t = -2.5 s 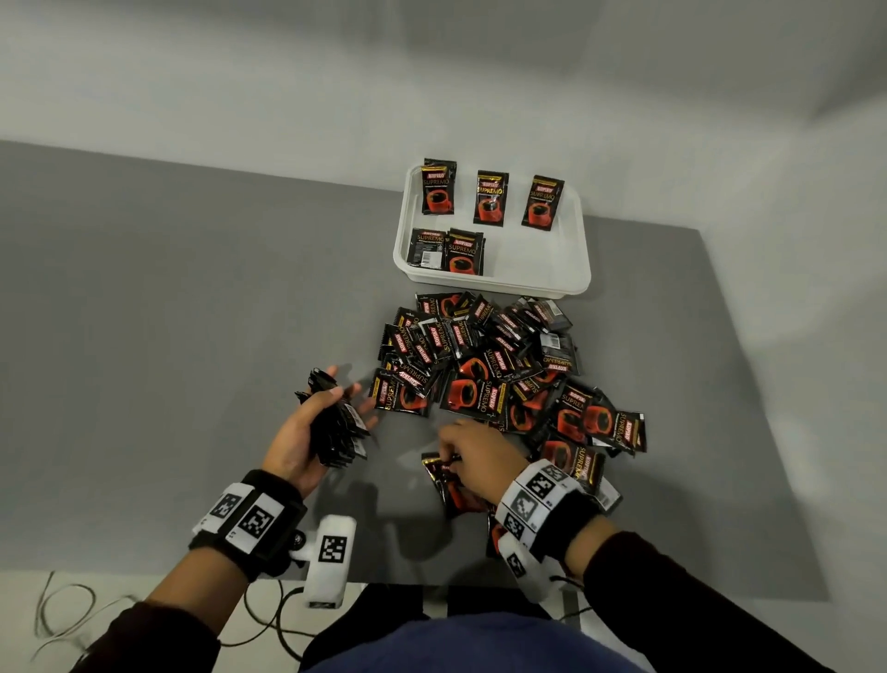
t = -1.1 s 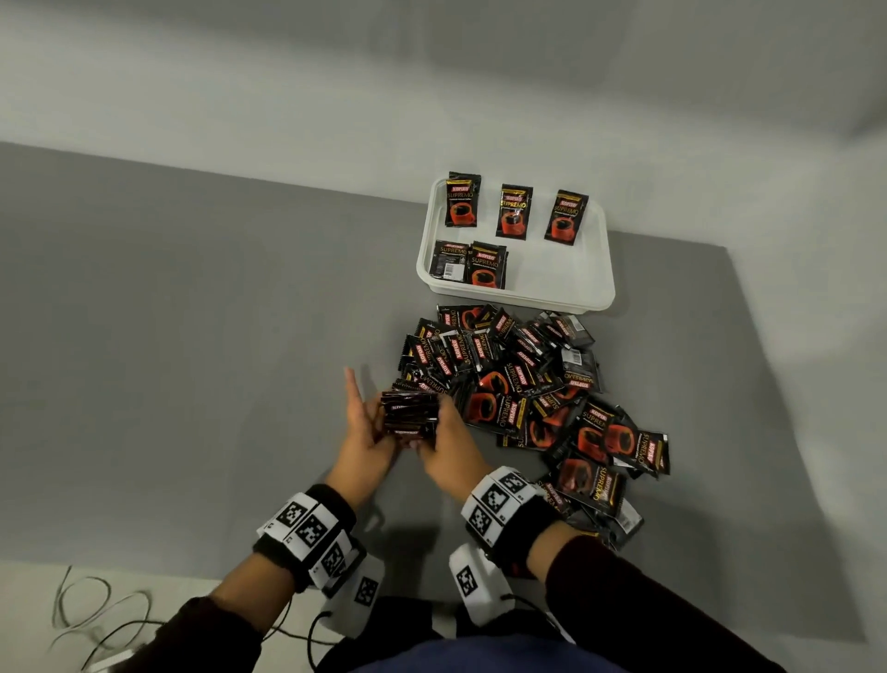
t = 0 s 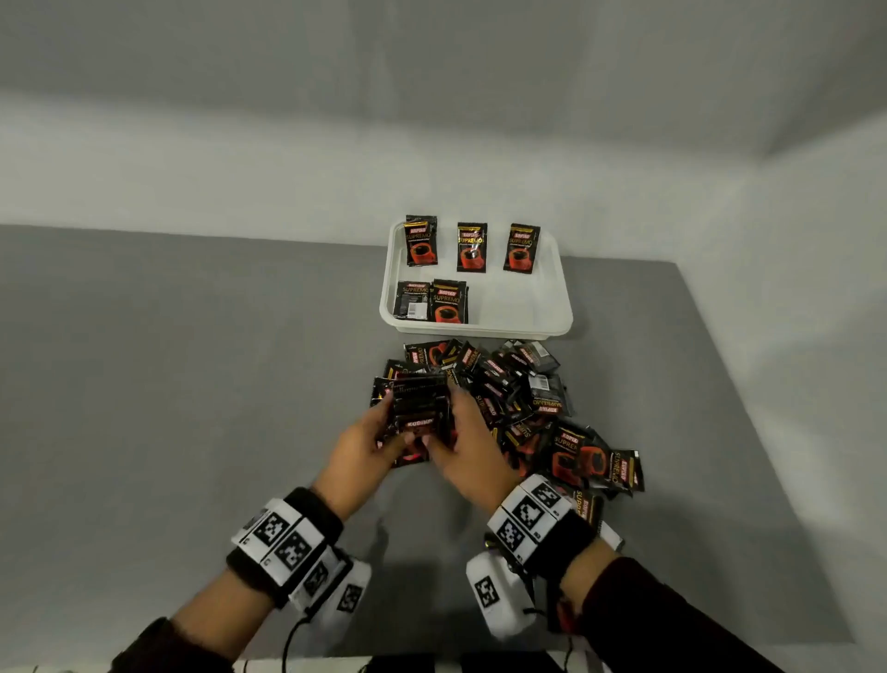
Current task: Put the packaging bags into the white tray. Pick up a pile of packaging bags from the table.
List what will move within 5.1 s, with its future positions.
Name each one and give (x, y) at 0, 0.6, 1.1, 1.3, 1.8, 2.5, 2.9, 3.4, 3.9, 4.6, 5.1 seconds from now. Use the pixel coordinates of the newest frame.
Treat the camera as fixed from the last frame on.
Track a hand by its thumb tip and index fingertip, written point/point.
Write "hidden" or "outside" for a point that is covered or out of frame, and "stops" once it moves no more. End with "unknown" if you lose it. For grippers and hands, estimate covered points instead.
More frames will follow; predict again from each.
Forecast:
stack of black coffee sachets: (419, 413) (495, 273) (484, 299) stops
stack of black coffee sachets: hidden hidden hidden hidden hidden hidden hidden (509, 570) (508, 580) (511, 568) (526, 563)
left hand: (411, 432)/(408, 390) (490, 275)/(482, 291) (487, 296)/(469, 309) (471, 287)/(466, 294) (435, 303)/(446, 279) (437, 307)/(444, 280) (392, 362)/(401, 343) (428, 516)/(438, 501) (505, 567)/(510, 529) (501, 556)/(502, 543) (526, 541)/(536, 533)
right hand: (424, 433)/(436, 377) (492, 273)/(496, 282) (488, 297)/(495, 307) (490, 297)/(495, 308) (474, 310)/(502, 259) (476, 303)/(510, 269) (516, 356)/(519, 327) (555, 565)/(551, 517) (578, 598)/(581, 563) (570, 510)/(579, 472) (637, 472)/(651, 450)

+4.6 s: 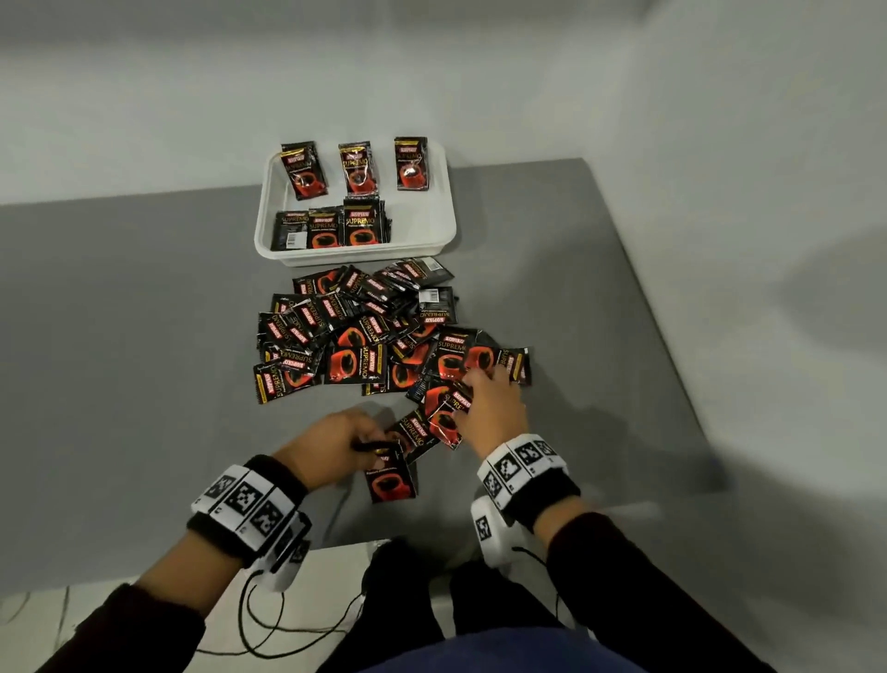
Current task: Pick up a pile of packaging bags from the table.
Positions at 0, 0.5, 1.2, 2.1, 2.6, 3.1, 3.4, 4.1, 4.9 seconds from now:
stack of black coffee sachets: (388, 469) (407, 464) (445, 464) (475, 355) (497, 374) (492, 363) (458, 370) (300, 357) (279, 343)
left hand: (380, 460)/(384, 449) (409, 445)/(422, 438) (441, 451)/(443, 427) (488, 343)/(494, 332) (511, 364)/(522, 350) (495, 352)/(519, 325) (434, 374)/(438, 336) (296, 346)/(276, 322) (295, 324)/(297, 292)
right hand: (456, 412)/(466, 377) (502, 364)/(507, 339) (575, 407)/(593, 380) (582, 411)/(595, 371) (661, 437)/(679, 411) (634, 405)/(636, 378) (482, 349)/(488, 335) (295, 372)/(301, 324) (283, 381)/(288, 331)

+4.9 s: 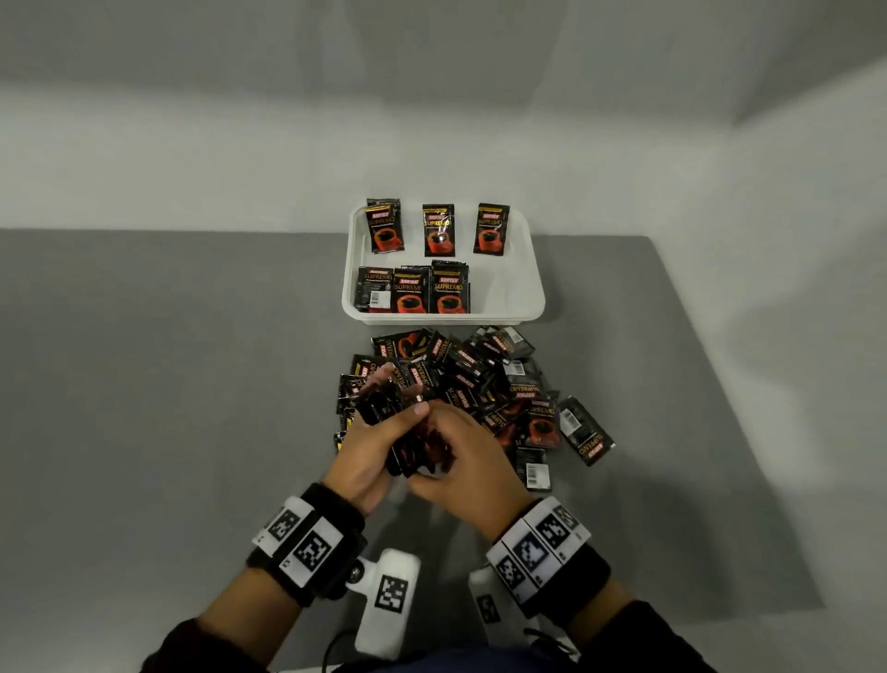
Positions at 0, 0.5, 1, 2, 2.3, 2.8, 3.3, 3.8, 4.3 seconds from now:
stack of black coffee sachets: (403, 430) (432, 416) (436, 434) (453, 461) (432, 473) (396, 470) (409, 451) (412, 448) (429, 470)
left hand: (422, 411)/(408, 369) (434, 391)/(393, 356) (436, 408)/(435, 378) (470, 433)/(466, 387) (458, 458)/(452, 409) (411, 445)/(411, 402) (429, 434)/(427, 394) (407, 430)/(380, 372) (422, 501)/(416, 442)
right hand: (404, 471)/(407, 415) (451, 467)/(440, 388) (585, 456)/(599, 442) (499, 438)/(495, 441) (454, 438)/(458, 387) (536, 443)/(571, 412) (476, 437)/(468, 422) (401, 475)/(400, 433) (430, 493)/(435, 440)

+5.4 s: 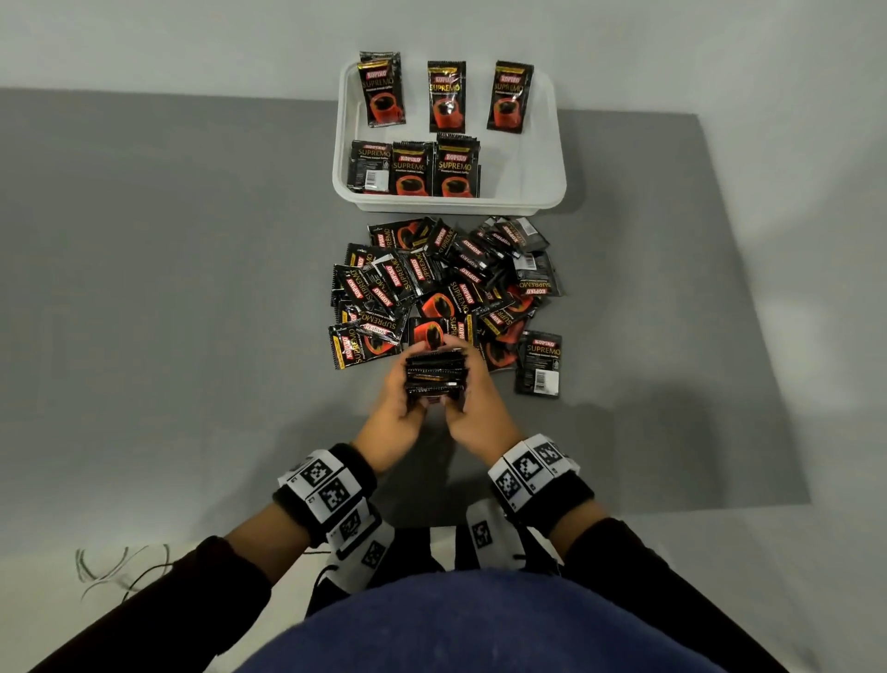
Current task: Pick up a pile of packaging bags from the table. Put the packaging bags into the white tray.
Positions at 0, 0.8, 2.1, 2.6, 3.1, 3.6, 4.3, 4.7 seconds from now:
stack of black coffee sachets: (435, 375) (520, 136) (501, 177) (503, 167) stops
stack of black coffee sachets: hidden hidden hidden hidden (441, 335) (447, 335) (451, 369) (361, 379)
left hand: (422, 405)/(417, 349) (506, 133)/(497, 135) (457, 185)/(460, 146) (455, 184)/(461, 143) (419, 348)/(433, 332) (449, 351)/(448, 307) (458, 381)/(460, 334) (364, 369)/(368, 349)
right hand: (445, 407)/(445, 339) (521, 147)/(515, 136) (512, 166)/(534, 145) (498, 169)/(523, 124) (540, 367)/(550, 326) (572, 368)/(572, 347) (550, 328)/(565, 304) (463, 311)/(495, 279)

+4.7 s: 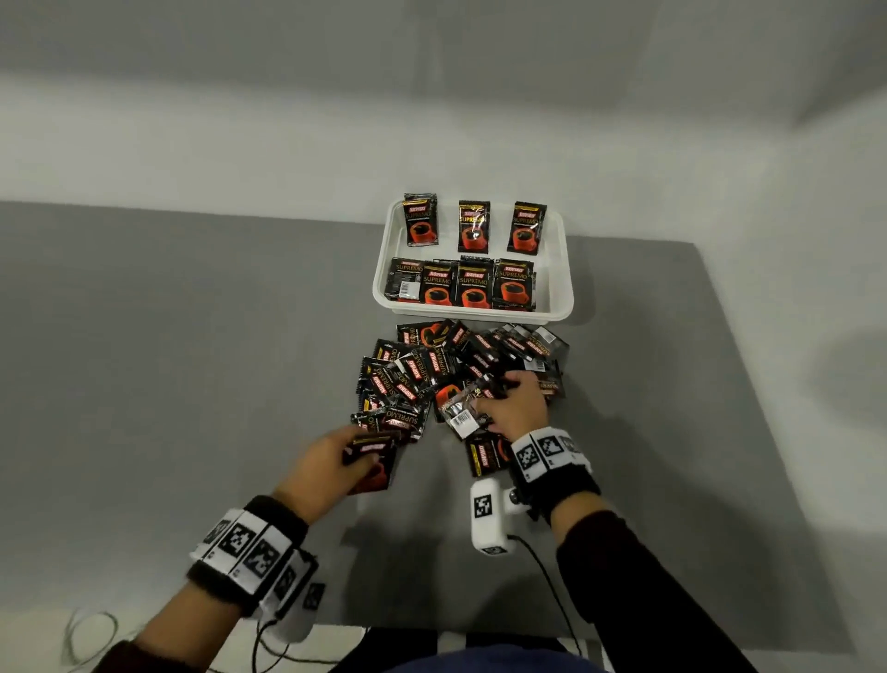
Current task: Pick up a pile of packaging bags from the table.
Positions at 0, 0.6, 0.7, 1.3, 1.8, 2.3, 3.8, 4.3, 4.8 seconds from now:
stack of black coffee sachets: (371, 462) (365, 469) (369, 468) (373, 488) (311, 467) (321, 470) (440, 414) (408, 422) (392, 407)
left hand: (376, 453)/(381, 434) (378, 445)/(377, 432) (382, 452)/(381, 435) (383, 463)/(376, 446) (318, 449)/(313, 436) (339, 450)/(328, 429) (450, 422)/(457, 388) (406, 397)/(406, 363) (387, 373)/(380, 358)
right hand: (471, 405)/(503, 377) (468, 408)/(505, 369) (470, 410)/(503, 377) (469, 395)/(484, 388) (454, 386)/(474, 393) (451, 386)/(468, 382) (464, 398)/(468, 371) (436, 362)/(449, 336) (378, 430)/(403, 342)

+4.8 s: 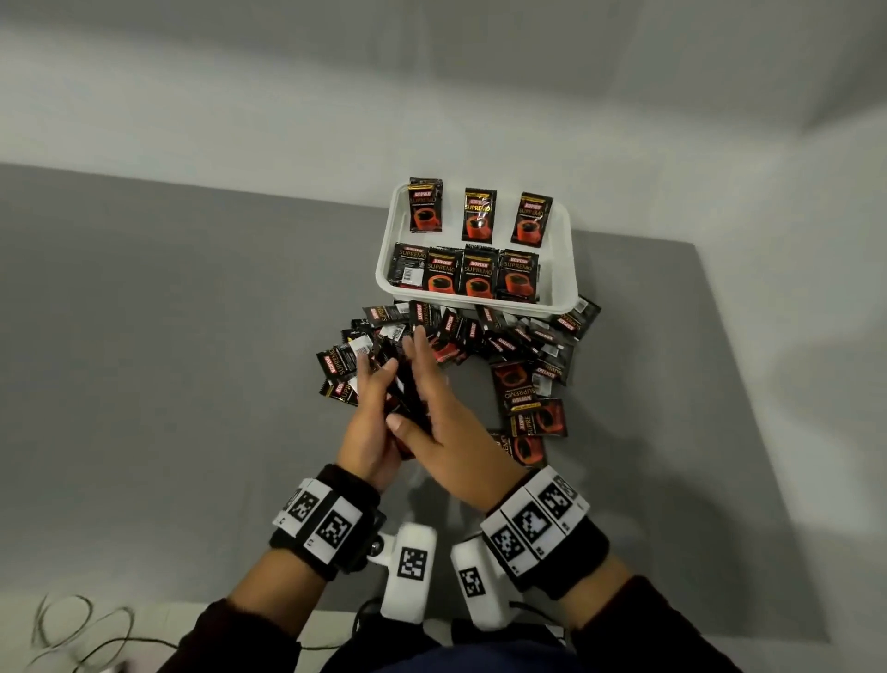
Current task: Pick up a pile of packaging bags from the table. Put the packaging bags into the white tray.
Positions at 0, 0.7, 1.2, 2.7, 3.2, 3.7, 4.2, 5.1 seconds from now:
stack of black coffee sachets: (401, 393) (398, 409) (425, 407) (436, 432) (470, 386) (454, 248) (409, 259) (406, 256)
left hand: (395, 358)/(385, 343) (402, 356)/(404, 358) (428, 376)/(409, 343) (424, 454)/(426, 409) (462, 397)/(464, 381) (450, 248)/(445, 250) (402, 253)/(398, 259) (429, 278)/(422, 276)
right hand: (386, 415)/(416, 326) (399, 465)/(406, 394) (399, 441)/(419, 392) (440, 452)/(456, 404) (471, 401)/(482, 366) (463, 248)/(461, 248) (417, 257)/(426, 272) (532, 342)/(539, 334)

